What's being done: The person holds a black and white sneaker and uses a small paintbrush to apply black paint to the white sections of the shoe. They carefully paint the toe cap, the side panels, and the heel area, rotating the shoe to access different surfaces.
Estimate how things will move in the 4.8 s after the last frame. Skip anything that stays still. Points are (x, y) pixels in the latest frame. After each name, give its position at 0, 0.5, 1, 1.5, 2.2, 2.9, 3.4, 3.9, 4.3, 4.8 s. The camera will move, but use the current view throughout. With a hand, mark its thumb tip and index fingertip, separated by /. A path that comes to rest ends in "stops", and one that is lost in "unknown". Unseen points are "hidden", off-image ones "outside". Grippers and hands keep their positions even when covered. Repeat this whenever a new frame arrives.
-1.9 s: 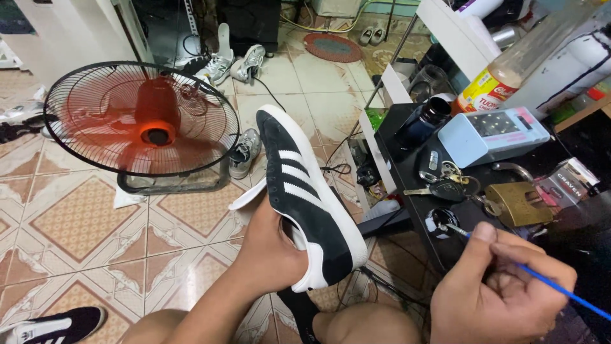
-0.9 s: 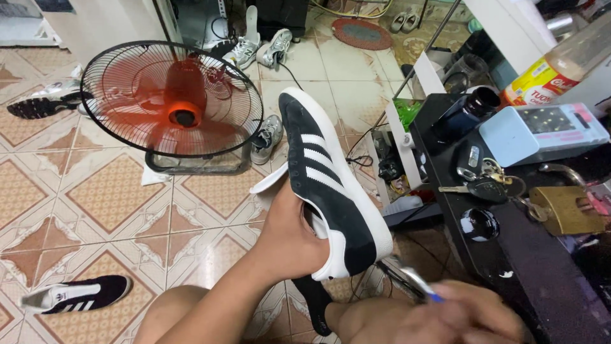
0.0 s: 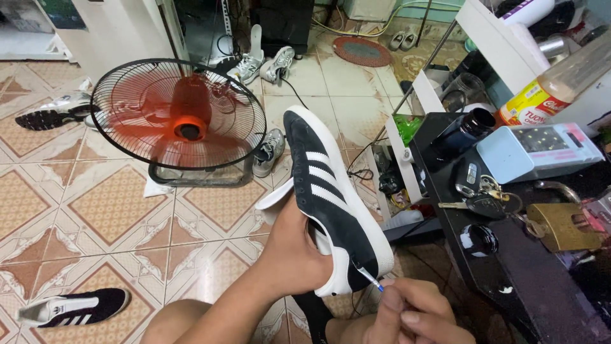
black sneaker with white stripes: (330, 201) (327, 199) (330, 199) (333, 204) (338, 207) (335, 203) (333, 202) (332, 203) (340, 210) (342, 216)
small blue-handled paintbrush: (405, 310) (399, 312) (409, 308) (506, 319) (573, 293) (419, 315) (415, 317) (417, 319) (574, 328) (597, 321)
left hand: (351, 245)/(339, 189) (363, 252)/(350, 198) (363, 251)/(351, 199) (359, 247)/(344, 191) (362, 250)/(347, 195) (356, 246)/(340, 189) (355, 245)/(339, 190) (354, 246)/(339, 192) (365, 257)/(352, 203) (367, 266)/(354, 209)
right hand: (395, 286)/(406, 300) (396, 291)/(405, 307) (404, 286)/(413, 304) (519, 305)/(502, 318) (537, 258)/(555, 272) (413, 293)/(432, 316) (413, 290)/(427, 319) (416, 293)/(428, 321) (554, 308)/(553, 324) (533, 259)/(561, 284)

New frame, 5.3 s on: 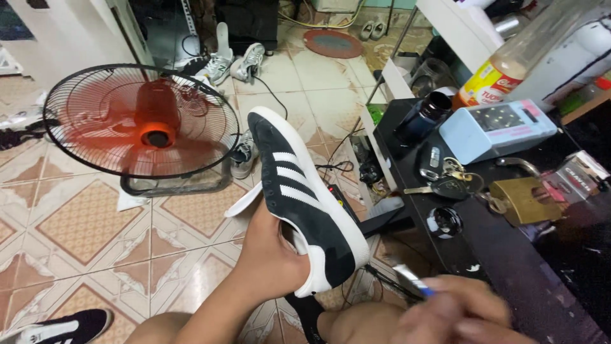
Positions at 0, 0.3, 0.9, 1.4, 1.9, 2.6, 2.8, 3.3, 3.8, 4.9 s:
small blue-handled paintbrush: (447, 310) (392, 300) (387, 299) (437, 303) (528, 268) (431, 302) (399, 296) (396, 293) (398, 298) (542, 271)
left hand: (335, 245)/(314, 190) (330, 241)/(308, 187) (324, 234)/(304, 182) (333, 239)/(313, 185) (341, 247)/(318, 190) (335, 241)/(312, 183) (330, 240)/(311, 188) (331, 240)/(311, 190) (329, 237)/(309, 185) (345, 250)/(328, 199)
right hand: (450, 284)/(458, 300) (387, 272)/(401, 302) (384, 273)/(398, 299) (430, 282)/(452, 292) (480, 223)/(503, 245) (441, 301)/(443, 289) (387, 273)/(416, 288) (384, 280)/(413, 285) (387, 280)/(415, 290) (488, 224)/(516, 243)

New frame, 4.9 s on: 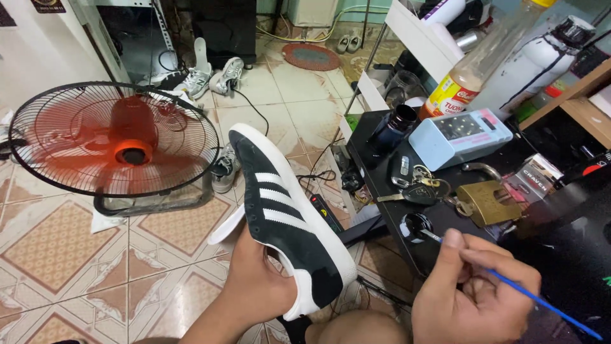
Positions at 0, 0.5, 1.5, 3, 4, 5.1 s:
black sneaker with white stripes: (286, 222) (283, 219) (268, 215) (275, 218) (273, 220) (262, 217)
small blue-handled paintbrush: (498, 275) (495, 282) (375, 311) (510, 301) (507, 314) (373, 309)
left hand: (318, 266)/(301, 216) (317, 263)/(297, 215) (310, 257)/(283, 213) (314, 264)/(294, 214) (316, 268)/(292, 221) (309, 260)/(284, 222)
right hand: (449, 233)/(475, 250) (468, 251)/(488, 273) (366, 282)/(382, 301) (500, 289)/(495, 301) (499, 287)/(497, 297) (363, 291)/(388, 315)

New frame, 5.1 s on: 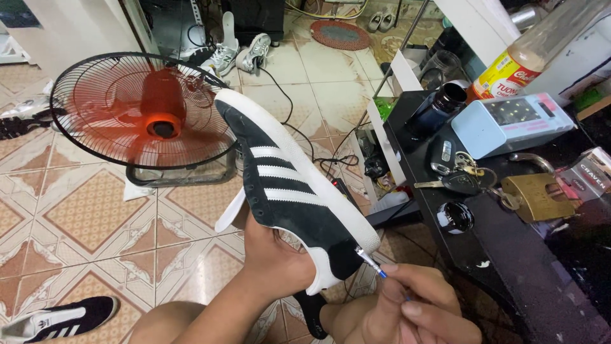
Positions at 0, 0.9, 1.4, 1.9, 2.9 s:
small blue-handled paintbrush: (407, 297) (406, 302) (404, 300) (406, 301) (404, 278)
left hand: (340, 241)/(315, 200) (340, 242)/(316, 203) (338, 244)/(316, 206) (338, 244)/(307, 197) (326, 204)/(292, 165)
right hand: (397, 277)/(422, 304) (401, 288)/(420, 308) (397, 278)/(417, 306) (404, 280)/(420, 309) (372, 246)/(400, 265)

